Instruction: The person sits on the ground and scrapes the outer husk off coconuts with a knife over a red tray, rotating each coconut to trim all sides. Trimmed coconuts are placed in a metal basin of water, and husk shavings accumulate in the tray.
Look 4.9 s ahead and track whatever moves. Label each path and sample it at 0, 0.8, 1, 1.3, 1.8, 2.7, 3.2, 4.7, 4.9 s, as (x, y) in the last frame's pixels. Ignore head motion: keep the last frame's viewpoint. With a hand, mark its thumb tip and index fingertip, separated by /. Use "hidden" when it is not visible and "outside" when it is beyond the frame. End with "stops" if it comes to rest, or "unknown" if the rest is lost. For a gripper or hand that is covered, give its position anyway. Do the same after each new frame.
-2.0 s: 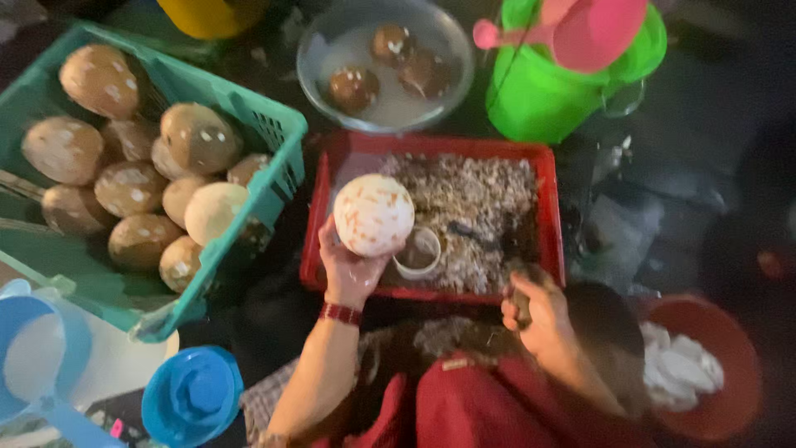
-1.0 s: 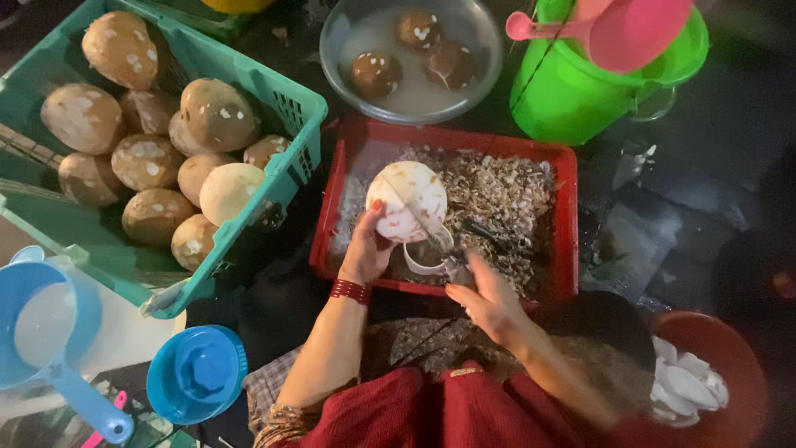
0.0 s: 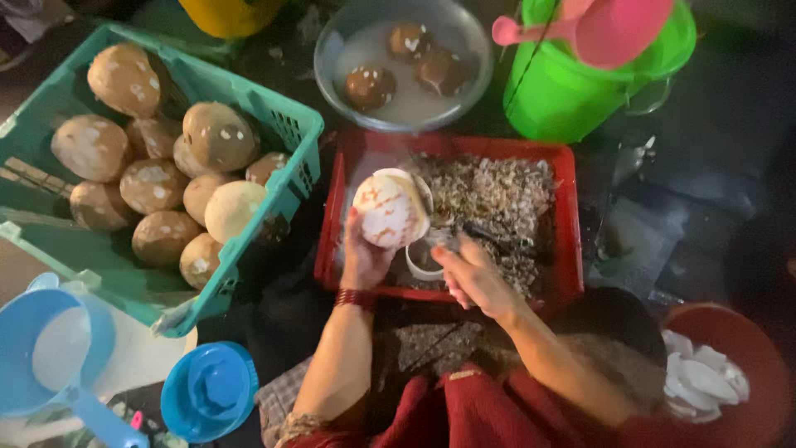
peeled white coconut: (391, 208) (396, 223) (394, 212) (389, 213) (434, 234) (388, 228) (429, 216) (407, 105) (398, 79)
large knife: (430, 224) (434, 252) (429, 236) (463, 243) (466, 190) stops
left hand: (351, 211)/(380, 195) (348, 200)/(389, 189) (344, 199)/(385, 184) (342, 202)/(380, 185) (446, 263)/(406, 214) (378, 222)/(388, 207) (408, 220)/(399, 201) (383, 116)/(381, 84) (378, 85)/(360, 62)
right hand: (451, 255)/(450, 259) (438, 274)/(449, 285) (441, 263)/(457, 241) (447, 246)/(451, 245) (453, 262)/(439, 204) (470, 227)/(460, 199) (460, 216)/(480, 183) (422, 100)/(418, 87) (435, 71)/(435, 32)

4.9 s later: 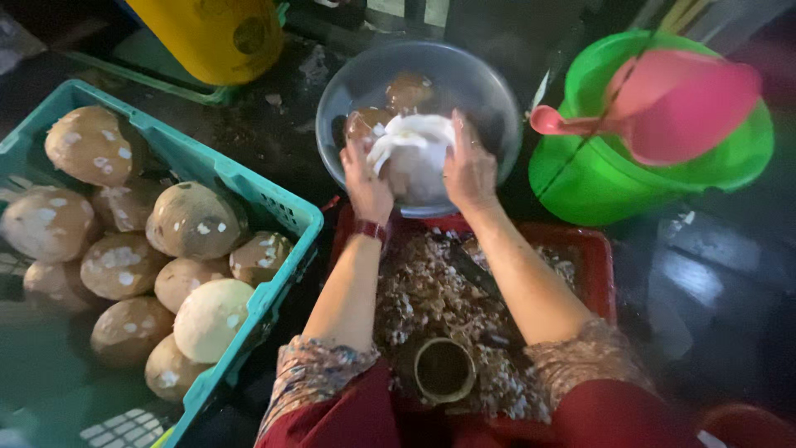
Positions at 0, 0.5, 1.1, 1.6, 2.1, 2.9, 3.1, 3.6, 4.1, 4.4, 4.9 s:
peeled white coconut: (412, 149) (504, 194) outside outside stops
large knife: (476, 276) (476, 276) (476, 276) (476, 276) (476, 276) (476, 276) (476, 276) (476, 276) (498, 291) (503, 289) (482, 321)
brown coconut with white spots: (366, 126) (366, 126) (366, 126) (366, 126) (395, 141) (440, 238) (422, 291) (451, 324) (447, 350) (442, 353) (449, 354)
left hand: (387, 145)/(369, 121) (451, 196)/(420, 179) (566, 325)/(569, 282) (416, 274)/(410, 254) (422, 277)/(414, 259) (419, 284)/(384, 236) (414, 296)/(408, 248) (449, 341)/(411, 324) (471, 338)/(446, 303) (456, 330)/(431, 308) (456, 377)/(435, 300)
right hand: (452, 131)/(455, 91) (548, 195)/(567, 172) (745, 416)/(746, 399) (534, 240)/(528, 225) (390, 163)/(383, 109) (450, 197)/(438, 190) (476, 232)/(461, 235) (489, 312)/(481, 275) (517, 296)/(512, 290) (515, 307)/(520, 281) (499, 319)/(494, 280)

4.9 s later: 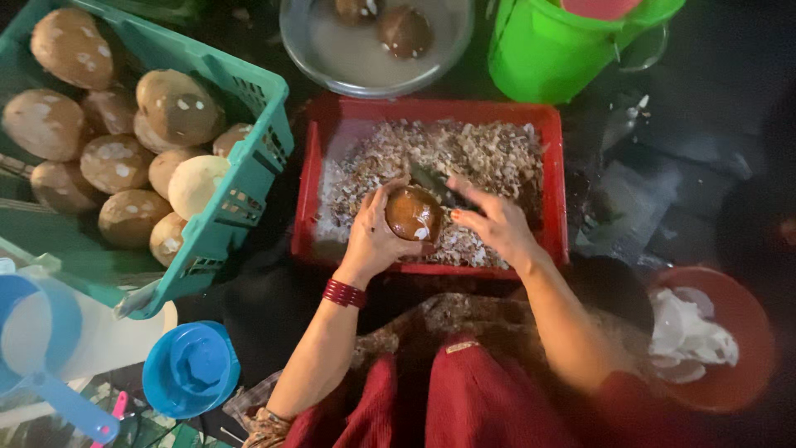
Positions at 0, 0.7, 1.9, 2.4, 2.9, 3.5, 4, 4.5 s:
large knife: (445, 192) (487, 172) stops
black-handled peeler: (480, 213) (467, 203) (411, 179) (427, 200) (407, 194) (441, 211) (417, 199) (429, 184)
left hand: (427, 248)/(403, 180) (412, 258)/(399, 186) (433, 250)/(395, 190) (430, 239)/(399, 192) (428, 232)/(402, 194) (427, 250)/(409, 179) (434, 234)/(406, 188) (431, 250)/(412, 201)
right hand: (469, 208)/(463, 174) (501, 222)/(492, 198) (432, 206)/(427, 189) (426, 192)/(421, 181) (420, 198)/(419, 186) (431, 189)/(418, 191) (424, 208)/(423, 197) (435, 199)/(429, 207)

